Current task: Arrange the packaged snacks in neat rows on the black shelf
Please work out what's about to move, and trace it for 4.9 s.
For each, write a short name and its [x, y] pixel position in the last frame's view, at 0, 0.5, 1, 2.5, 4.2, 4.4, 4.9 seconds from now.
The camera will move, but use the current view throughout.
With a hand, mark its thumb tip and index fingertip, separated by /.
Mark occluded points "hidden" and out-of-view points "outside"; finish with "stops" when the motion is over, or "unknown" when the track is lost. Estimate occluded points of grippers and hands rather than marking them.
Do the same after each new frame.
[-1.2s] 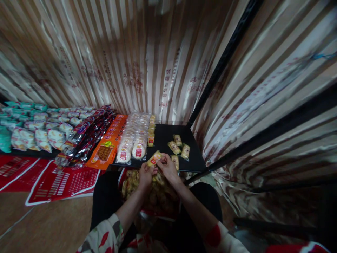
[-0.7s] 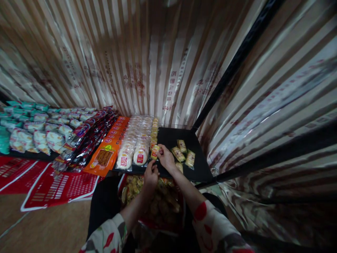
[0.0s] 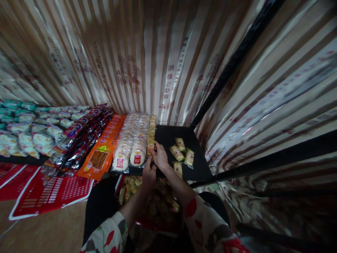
small yellow snack packet: [178, 169] [176, 171] [175, 176] [173, 137] [159, 122] stops
small yellow snack packet: [177, 153] [177, 153] [177, 153] [177, 153] [177, 153] [179, 155] [179, 162]
left hand: [154, 166]/[153, 155] [160, 180]/[163, 172] [172, 189]/[176, 181] [172, 146]/[171, 142] unknown
right hand: [153, 151]/[154, 142] [180, 175]/[176, 167] [181, 190]/[177, 177] [174, 142]/[173, 140] [177, 132]/[175, 130] [183, 139]/[180, 138] [186, 167]/[181, 160]

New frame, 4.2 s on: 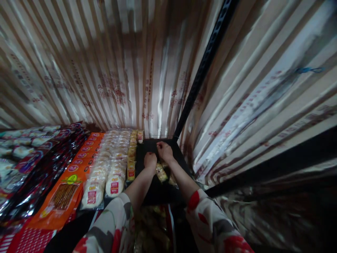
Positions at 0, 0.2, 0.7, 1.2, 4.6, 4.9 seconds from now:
small yellow snack packet: [161, 173] [162, 175] [160, 185] [158, 205] [139, 140] [139, 140]
right hand: [158, 147]/[156, 145] [164, 155]/[161, 153] [168, 189]/[162, 180] [168, 210]/[161, 198] [148, 143]/[147, 139] [169, 151]/[167, 150]

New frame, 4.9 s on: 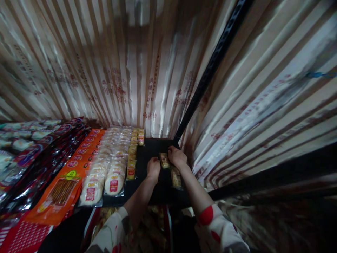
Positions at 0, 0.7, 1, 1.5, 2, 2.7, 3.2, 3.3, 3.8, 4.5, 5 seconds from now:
small yellow snack packet: [164, 160] [150, 178] [153, 194] [155, 203] [156, 193] [154, 170] [145, 152] [144, 148] [141, 141] [140, 144] [140, 144]
left hand: [159, 161]/[159, 158] [147, 188]/[145, 180] [146, 201]/[144, 192] [147, 199]/[142, 195] [144, 194]/[143, 197] [148, 179]/[149, 179] [147, 165]/[146, 159] [145, 160]/[146, 154] [142, 153]/[143, 148] [143, 154]/[145, 150] [158, 173]/[160, 169]
right hand: [170, 152]/[169, 150] [153, 188]/[153, 180] [158, 206]/[155, 195] [161, 215]/[156, 203] [161, 205]/[159, 186] [156, 170]/[157, 165] [147, 152]/[147, 148] [145, 148]/[146, 145] [142, 145]/[144, 139] [149, 151]/[147, 146] [173, 185]/[171, 175]

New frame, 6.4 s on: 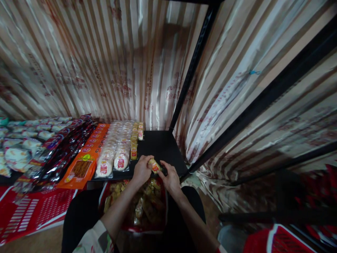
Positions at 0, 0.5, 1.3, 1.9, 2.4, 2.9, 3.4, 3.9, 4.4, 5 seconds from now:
small yellow snack packet: [154, 166] [152, 151] [142, 137] stops
small yellow snack packet: hidden hidden hidden hidden hidden hidden [130, 187] [132, 192] [144, 186] [148, 153]
left hand: [150, 165]/[155, 157] [151, 161]/[151, 151] [146, 146]/[146, 143] [144, 145]/[144, 142] [146, 172]/[148, 166] [125, 194]/[126, 183] [128, 195]/[132, 187] [127, 194]/[127, 186] [140, 187]/[145, 173] [148, 164]/[147, 157]
right hand: [159, 171]/[160, 162] [153, 154]/[153, 151] [144, 139]/[144, 137] [143, 139]/[144, 137] [148, 158]/[147, 155] [134, 189]/[129, 183] [136, 186]/[133, 183] [142, 193]/[140, 191] [146, 189]/[145, 180] [150, 156]/[150, 153]

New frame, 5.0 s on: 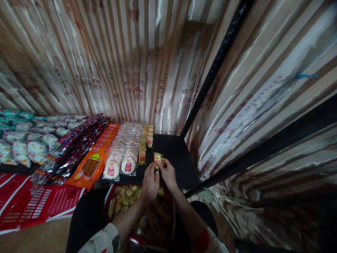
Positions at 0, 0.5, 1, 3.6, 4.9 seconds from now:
small yellow snack packet: [157, 160] [153, 146] [151, 143] stops
small yellow snack packet: hidden hidden hidden [132, 200] [154, 174]
left hand: [156, 172]/[156, 164] [153, 156]/[152, 152] [152, 152]/[150, 149] [121, 206]/[125, 193] [149, 186]/[150, 176]
right hand: [159, 163]/[159, 160] [153, 148]/[154, 147] [151, 146]/[153, 141] [138, 204]/[137, 197] [154, 177]/[155, 173]

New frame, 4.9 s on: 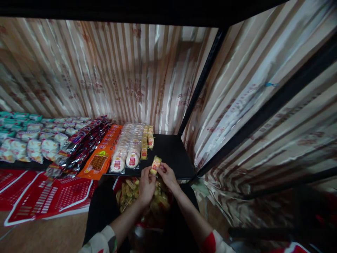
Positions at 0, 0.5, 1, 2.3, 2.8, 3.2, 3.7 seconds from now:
small yellow snack packet: [156, 165] [154, 148] [151, 144] [150, 148] stops
left hand: [153, 174]/[152, 167] [155, 158]/[154, 153] [155, 154]/[153, 150] [144, 201]/[148, 201] unknown
right hand: [156, 167]/[157, 165] [155, 151]/[156, 148] [154, 148]/[155, 142] [152, 190]/[152, 185] [153, 194]/[151, 190] [152, 190]/[150, 188] [155, 185]/[153, 185]

